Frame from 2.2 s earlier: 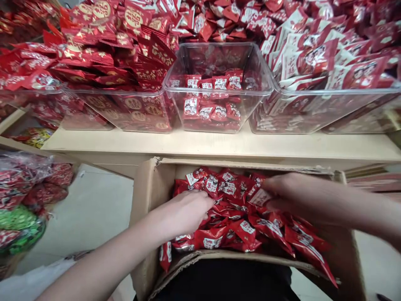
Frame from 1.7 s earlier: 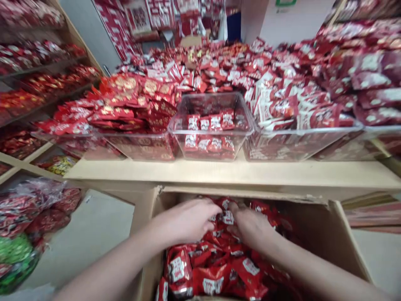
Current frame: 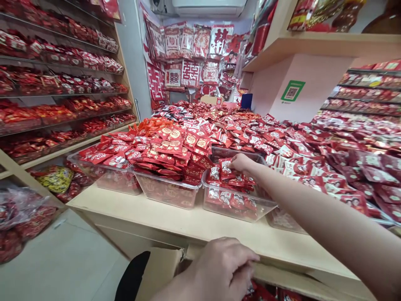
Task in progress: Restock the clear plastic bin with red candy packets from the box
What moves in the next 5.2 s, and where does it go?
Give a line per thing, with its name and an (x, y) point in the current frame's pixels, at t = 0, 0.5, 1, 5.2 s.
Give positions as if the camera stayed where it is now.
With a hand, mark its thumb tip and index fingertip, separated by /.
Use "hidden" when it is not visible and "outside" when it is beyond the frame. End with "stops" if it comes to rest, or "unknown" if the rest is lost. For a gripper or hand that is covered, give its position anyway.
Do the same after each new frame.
left hand: (250, 271)/(262, 264) (254, 278)/(262, 272) (255, 278)/(262, 274) (233, 178)/(230, 173)
right hand: (223, 166)/(227, 166) (223, 168)/(226, 167) (229, 171)/(229, 168) (237, 182)/(236, 172)

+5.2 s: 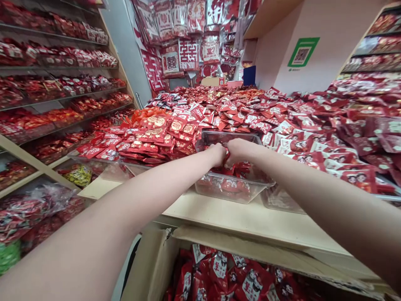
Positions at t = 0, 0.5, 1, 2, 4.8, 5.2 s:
right hand: (227, 168)/(228, 157) (233, 155)/(234, 153) (231, 160)/(233, 155) (231, 163)/(230, 151) (207, 300)/(202, 292) unknown

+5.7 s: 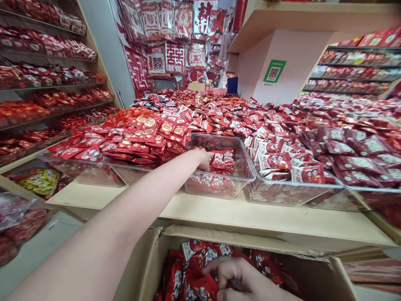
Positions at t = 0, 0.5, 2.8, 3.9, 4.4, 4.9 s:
red candy packet with white print: (206, 285) (234, 201) (210, 166) hidden hidden hidden
right hand: (221, 296)/(232, 294) (252, 190)/(260, 199) (213, 180)/(215, 179) (175, 142)/(175, 143) (218, 162)/(214, 156) unknown

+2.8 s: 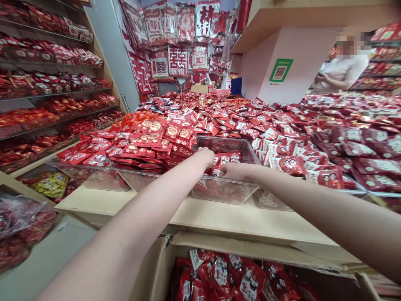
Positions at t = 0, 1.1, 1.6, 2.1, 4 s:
right hand: (221, 185)/(223, 184) (182, 145)/(182, 147) (225, 164)/(221, 159) unknown

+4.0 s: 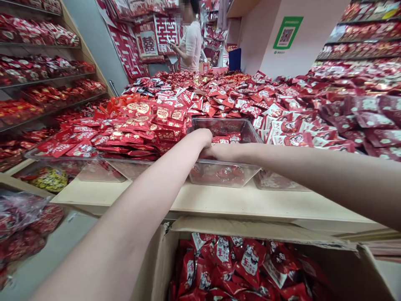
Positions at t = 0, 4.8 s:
left hand: (209, 149)/(210, 147) (250, 193)/(254, 195)
right hand: (206, 163)/(196, 165) (213, 153)/(208, 148)

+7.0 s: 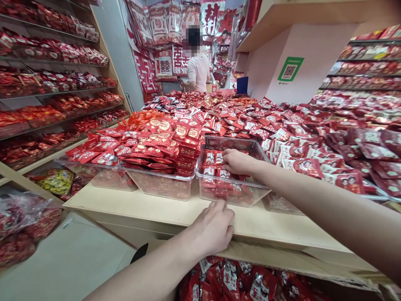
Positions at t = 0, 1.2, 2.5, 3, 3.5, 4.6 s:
left hand: (232, 226)/(233, 222) (230, 226)/(228, 227) (230, 226)/(227, 229) stops
right hand: (223, 167)/(225, 166) (232, 166)/(225, 160) (221, 166)/(226, 164) (225, 162)/(215, 157) (236, 176)/(215, 159) (223, 163)/(221, 152)

